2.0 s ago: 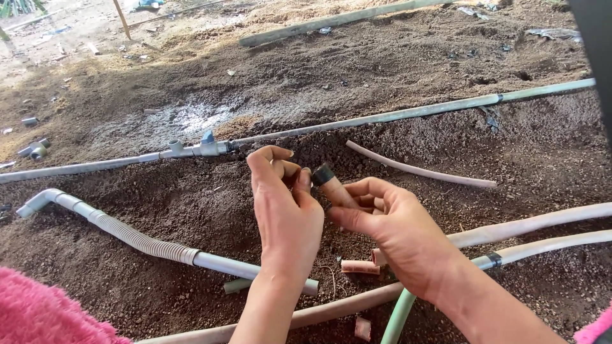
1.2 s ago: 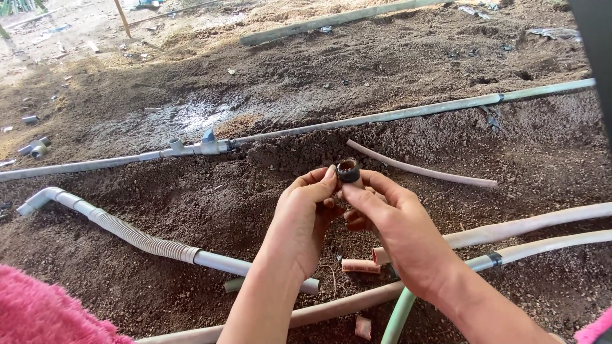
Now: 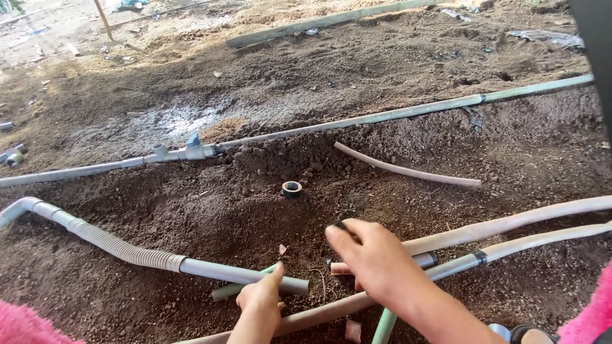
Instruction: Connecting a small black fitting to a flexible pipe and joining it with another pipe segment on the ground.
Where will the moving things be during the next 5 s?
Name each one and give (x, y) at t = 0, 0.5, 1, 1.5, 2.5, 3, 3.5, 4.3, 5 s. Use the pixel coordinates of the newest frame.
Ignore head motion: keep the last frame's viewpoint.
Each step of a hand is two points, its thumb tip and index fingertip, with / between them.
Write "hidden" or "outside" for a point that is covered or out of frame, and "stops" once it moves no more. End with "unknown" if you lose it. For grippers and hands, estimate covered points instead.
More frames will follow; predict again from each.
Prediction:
short pink hose piece with black taped end: (356, 243) (347, 256) (325, 259) (322, 269) (320, 292) (318, 300) (317, 310) (313, 317) (320, 319)
grey pipe with corrugated section and elbow: (158, 260) (149, 251) (147, 250) (151, 248) (163, 240) (163, 240) (165, 233) (170, 232) (162, 239)
left hand: (281, 262)/(254, 298) (270, 231)/(277, 235) (278, 233)/(280, 227) (280, 238)/(278, 240) (270, 241)/(263, 247) (262, 244)/(260, 250) (267, 256)/(261, 261) (270, 254)/(262, 264) (272, 269)/(264, 275)
right hand: (328, 229)/(343, 217) (319, 256)/(329, 236) (302, 256)/(323, 269) (299, 272)/(307, 270) (293, 292)/(311, 291) (296, 291)/(322, 306) (294, 305)/(322, 319) (290, 291)/(287, 323) (301, 298)/(308, 311)

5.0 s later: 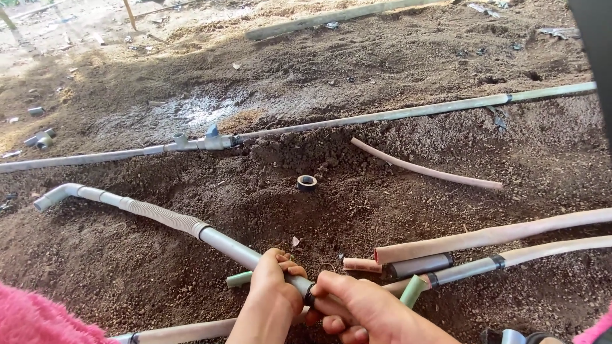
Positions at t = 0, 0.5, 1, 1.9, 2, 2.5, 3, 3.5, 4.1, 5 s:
short pink hose piece with black taped end: (332, 307) (326, 312) (331, 324) (325, 309) (322, 311) (321, 303) (341, 292) (332, 296) (317, 302) (308, 295)
grey pipe with corrugated section and elbow: (182, 222) (192, 214) (208, 207) (178, 225) (185, 218) (188, 211) (181, 227) (182, 227) (187, 222) (196, 209)
left hand: (286, 256)/(278, 262) (287, 257)/(279, 260) (299, 265)/(291, 266) (282, 257)/(271, 265) (283, 257)/(271, 267) (284, 247)/(271, 256) (277, 245)/(275, 246) (272, 243)/(279, 245) (278, 243)/(264, 261) (279, 240)/(269, 245)
right hand: (314, 285)/(320, 298) (307, 305)/(323, 313) (328, 329)/(332, 328) (324, 310)/(329, 309) (321, 320)/(328, 314) (304, 303)/(314, 314) (391, 186)/(384, 208) (317, 306)/(332, 299) (290, 297)/(314, 317) (288, 280)/(297, 313)

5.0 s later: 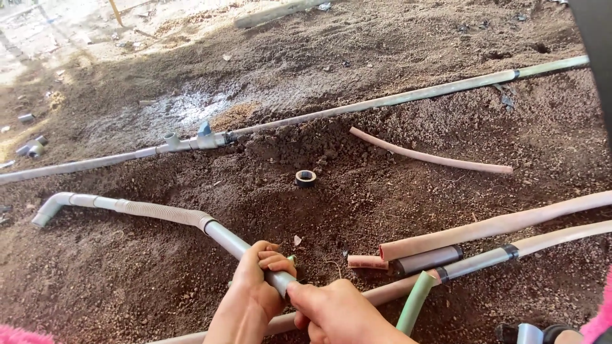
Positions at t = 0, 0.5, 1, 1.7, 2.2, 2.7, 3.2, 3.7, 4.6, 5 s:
short pink hose piece with black taped end: (311, 305) (312, 293) (311, 323) (319, 325) (333, 301) (326, 304) (330, 298) (334, 300) (335, 303) (331, 307)
grey pipe with corrugated section and elbow: (187, 217) (169, 228) (169, 222) (175, 229) (189, 225) (185, 223) (183, 227) (186, 229) (177, 222) (170, 221)
left hand: (278, 243)/(268, 249) (264, 231)/(245, 258) (247, 242)/(235, 273) (254, 246)/(244, 276) (292, 244)/(283, 255) (273, 243)/(268, 250) (277, 243)/(271, 250) (280, 245)/(275, 251) (283, 237)/(281, 242) (276, 234)/(261, 254)
right hand: (289, 289)/(300, 326) (292, 254)/(292, 304) (293, 288)/(284, 328) (300, 303)/(286, 337) (314, 290)/(324, 318) (306, 303)/(331, 322) (311, 298)/(337, 315) (308, 301)/(333, 316) (314, 285)/(312, 305) (311, 284)/(302, 316)

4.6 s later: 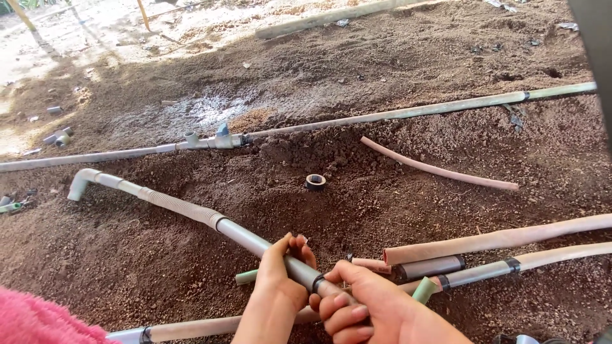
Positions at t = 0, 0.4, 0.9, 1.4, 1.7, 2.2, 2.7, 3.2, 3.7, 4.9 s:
short pink hose piece with black taped end: (340, 297) (337, 300) (339, 304) (326, 310) (323, 302) (330, 294) (338, 296) (337, 296) (328, 299) (348, 247)
grey pipe with corrugated section and elbow: (197, 212) (193, 209) (195, 220) (200, 208) (211, 201) (203, 208) (201, 211) (204, 210) (209, 213) (178, 235)
left hand: (293, 235)/(291, 239) (288, 229)/(273, 247) (290, 242)/(288, 250) (292, 246)/(281, 253) (293, 239)/(274, 253) (288, 233)/(272, 249) (293, 238)/(286, 246) (297, 240)/(289, 246) (296, 241)/(279, 257) (300, 226)/(297, 227)
right hand: (321, 279)/(318, 298) (319, 276)/(309, 306) (316, 320)/(338, 299) (301, 304)/(328, 316) (297, 290)/(314, 313) (294, 277)/(323, 311) (312, 297)/(336, 292) (314, 290)/(334, 298) (305, 276)/(322, 296) (326, 257)/(325, 233)

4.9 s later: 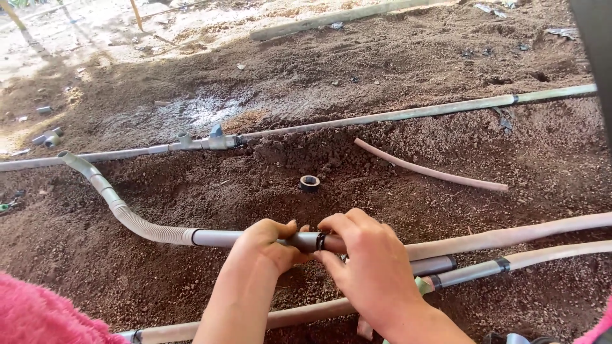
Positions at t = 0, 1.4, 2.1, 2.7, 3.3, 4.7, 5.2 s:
short pink hose piece with black taped end: (342, 246) (377, 193) (389, 206) (379, 216) (383, 222) (377, 242) (366, 234)
grey pipe with corrugated section and elbow: (172, 235) (172, 255) (177, 258) (164, 256) (171, 256) (158, 253) (168, 270)
left hand: (295, 226)/(292, 226) (321, 191)/(321, 204) (332, 196)/(331, 218) (325, 194)/(323, 216) (329, 200)/(329, 223) (335, 225)/(303, 243) (326, 220)/(318, 232)
right hand: (321, 256)/(320, 232) (349, 210)/(361, 203) (367, 221)/(371, 217) (355, 219)/(356, 220) (359, 221)/(372, 208) (356, 238)/(372, 230) (344, 235)/(346, 229)

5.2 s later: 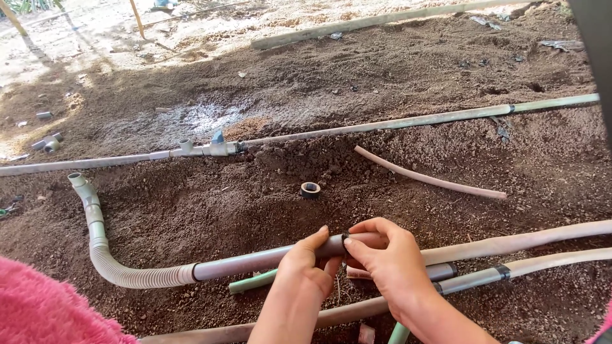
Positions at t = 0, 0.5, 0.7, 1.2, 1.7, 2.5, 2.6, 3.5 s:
short pink hose piece with black taped end: (368, 241) (365, 238) (364, 242) (369, 252) (367, 260) (362, 262) stops
grey pipe with corrugated section and elbow: (170, 276) (164, 278) (166, 281) (166, 261) (193, 252) (186, 234) stops
left hand: (327, 227)/(319, 239) (326, 225)/(320, 237) (327, 229)/(319, 239) (332, 237)/(325, 241) (333, 240)/(321, 252) (326, 235)/(319, 232) (325, 237)/(320, 231) (327, 240)/(326, 236)
right hand: (346, 242)/(348, 236) (341, 238)/(348, 234) (341, 242)/(348, 238) (344, 250)/(357, 246) (341, 260)/(359, 264) (339, 258)/(338, 253) (338, 259)/(338, 255) (344, 263)/(342, 262)

